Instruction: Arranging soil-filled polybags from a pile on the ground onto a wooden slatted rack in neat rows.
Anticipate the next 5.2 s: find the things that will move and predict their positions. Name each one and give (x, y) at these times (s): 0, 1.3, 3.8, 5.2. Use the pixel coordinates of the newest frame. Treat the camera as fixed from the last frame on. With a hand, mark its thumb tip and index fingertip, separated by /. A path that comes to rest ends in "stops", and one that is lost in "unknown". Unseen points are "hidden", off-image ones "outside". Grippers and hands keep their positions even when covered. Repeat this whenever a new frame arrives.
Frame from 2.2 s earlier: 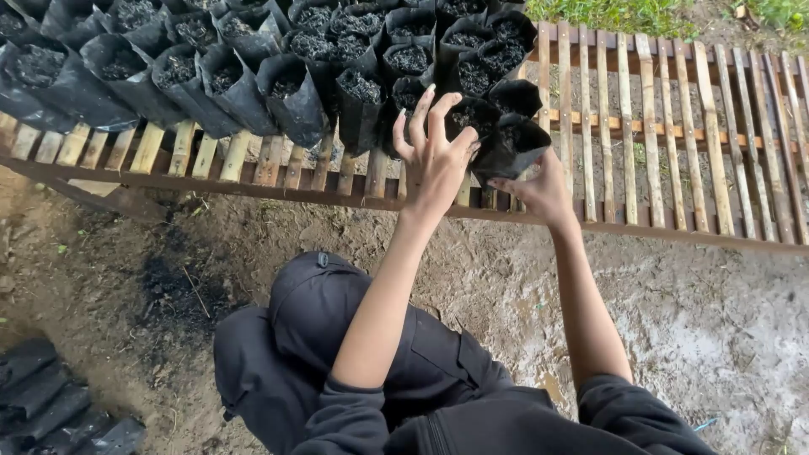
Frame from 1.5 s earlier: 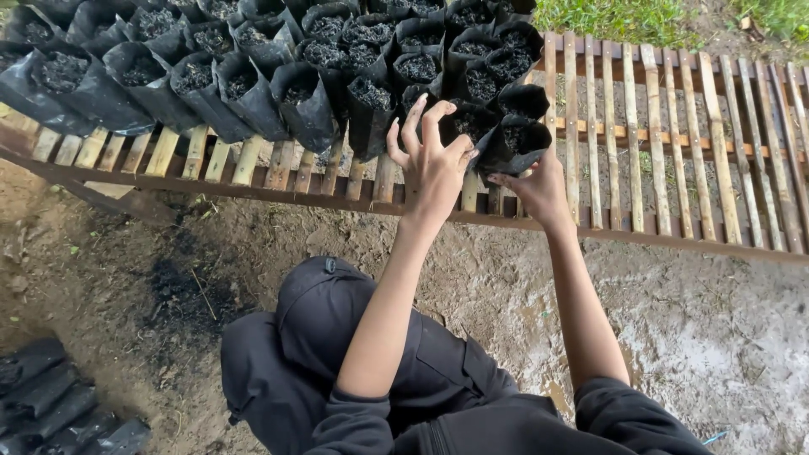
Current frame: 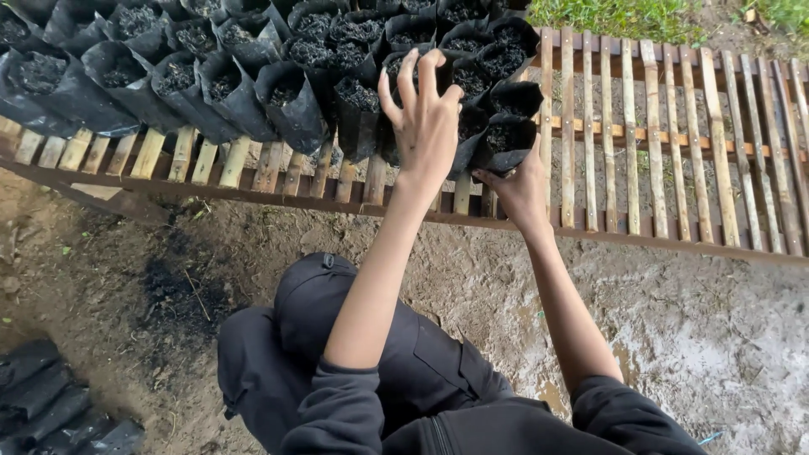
left hand: (454, 104)/(455, 104) (455, 121)/(444, 84) outside outside
right hand: (473, 171)/(516, 126) (560, 9)/(529, 0) (109, 356)/(96, 337) outside

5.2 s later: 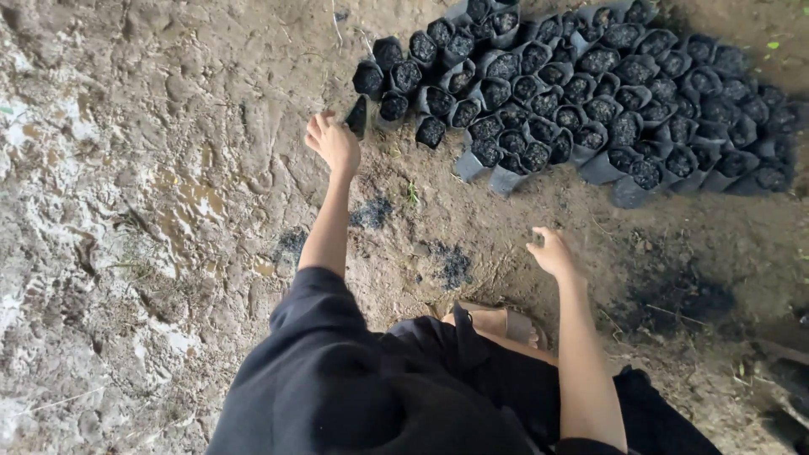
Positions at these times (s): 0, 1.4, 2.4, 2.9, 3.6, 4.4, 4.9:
black soil-filled polybag: (356, 116) outside outside outside outside outside outside
left hand: (344, 128)/(343, 129) outside outside unknown
right hand: (526, 246)/(533, 232) (736, 290)/(779, 272) outside outside outside outside outside

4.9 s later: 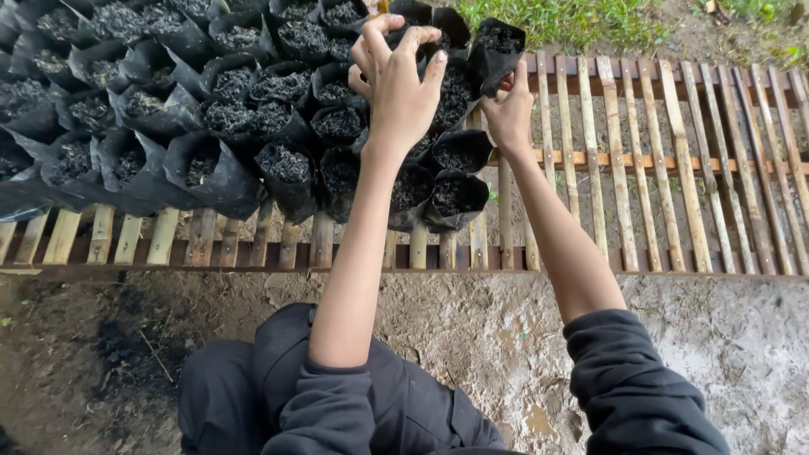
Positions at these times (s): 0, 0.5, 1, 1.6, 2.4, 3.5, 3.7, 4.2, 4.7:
left hand: (442, 57)/(436, 46) (430, 63)/(426, 51) (421, 62)/(413, 47) (421, 69)/(414, 55) (435, 82)/(424, 61) (420, 115)/(415, 97) (408, 119)/(403, 100) (369, 135)/(362, 116) (369, 144)/(362, 129)
right hand: (479, 90)/(497, 65) (477, 88)/(496, 62) (475, 78)/(497, 48) (479, 76)/(488, 56) (473, 69)/(510, 34) (498, 82)/(529, 37) (506, 77)/(532, 41) (514, 67)/(531, 28) (477, 73)/(493, 63)

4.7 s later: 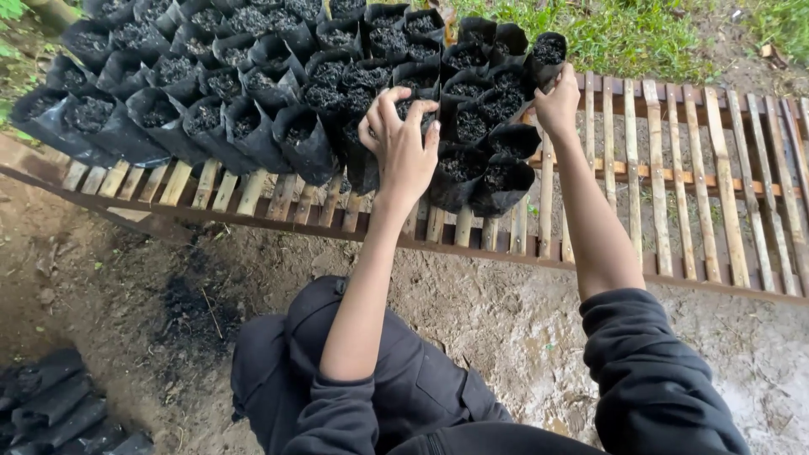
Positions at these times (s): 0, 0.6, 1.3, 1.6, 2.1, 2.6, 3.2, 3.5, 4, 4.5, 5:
black soil-filled polybag: (546, 59) (546, 59) (497, 73) stops
left hand: (437, 124)/(433, 111) (449, 123)/(445, 107) (428, 136)/(427, 118) (406, 155)/(407, 138) (168, 291)/(192, 307) outside outside outside outside outside outside
right hand: (531, 82)/(547, 74) (530, 84)/(551, 65) (563, 80)/(576, 46) (511, 52)/(513, 42) (221, 207)/(218, 203) outside outside outside outside outside outside

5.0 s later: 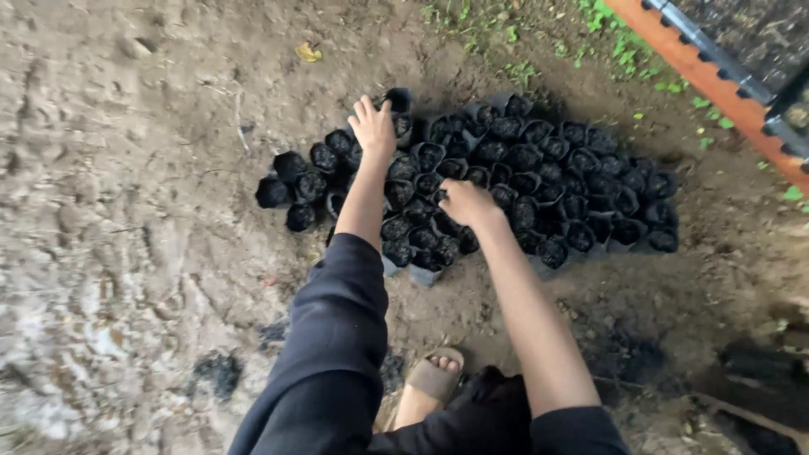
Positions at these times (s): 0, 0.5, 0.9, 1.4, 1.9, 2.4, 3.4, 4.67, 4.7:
black soil-filled polybag: (397, 101) (397, 101) (397, 84) (559, 94) (766, 382) outside outside outside outside
left hand: (384, 121)/(389, 107) (386, 112)/(385, 113) (391, 95)/(395, 95) (565, 109)/(560, 108) (785, 426)/(762, 444) outside outside outside outside
right hand: (443, 201)/(442, 188) (464, 194)/(464, 182) (490, 200)/(491, 191) (579, 189)/(614, 148) (672, 388)/(735, 390) outside outside outside outside

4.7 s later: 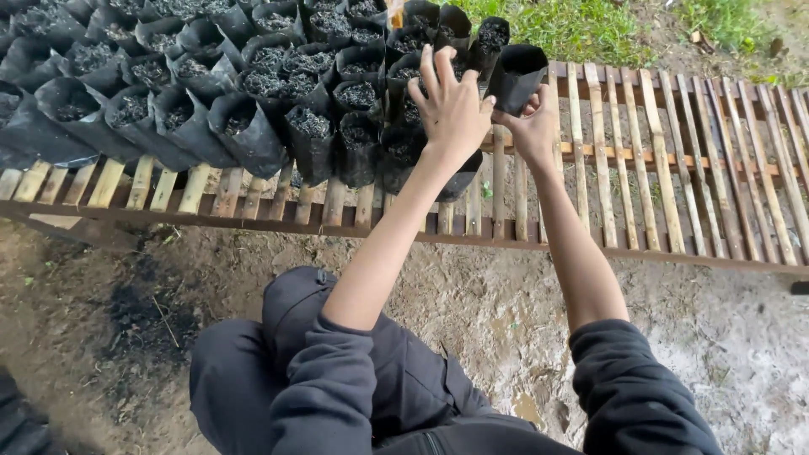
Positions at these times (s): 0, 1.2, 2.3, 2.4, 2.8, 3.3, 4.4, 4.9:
black soil-filled polybag: (517, 78) (501, 80) (505, 81) (506, 79) (508, 79) (511, 72) hidden hidden
left hand: (490, 102)/(473, 86) (459, 92)/(447, 77) (453, 102)/(444, 86) (453, 102)/(443, 87) (448, 103)/(438, 88) (421, 91)/(415, 77) outside outside
right hand: (491, 114)/(517, 90) (482, 111)/(497, 90) (482, 112)/(502, 82) (486, 116)/(508, 73) (497, 116)/(548, 68) (487, 46)/(498, 55) (71, 272)/(31, 267) (72, 419)/(48, 412)

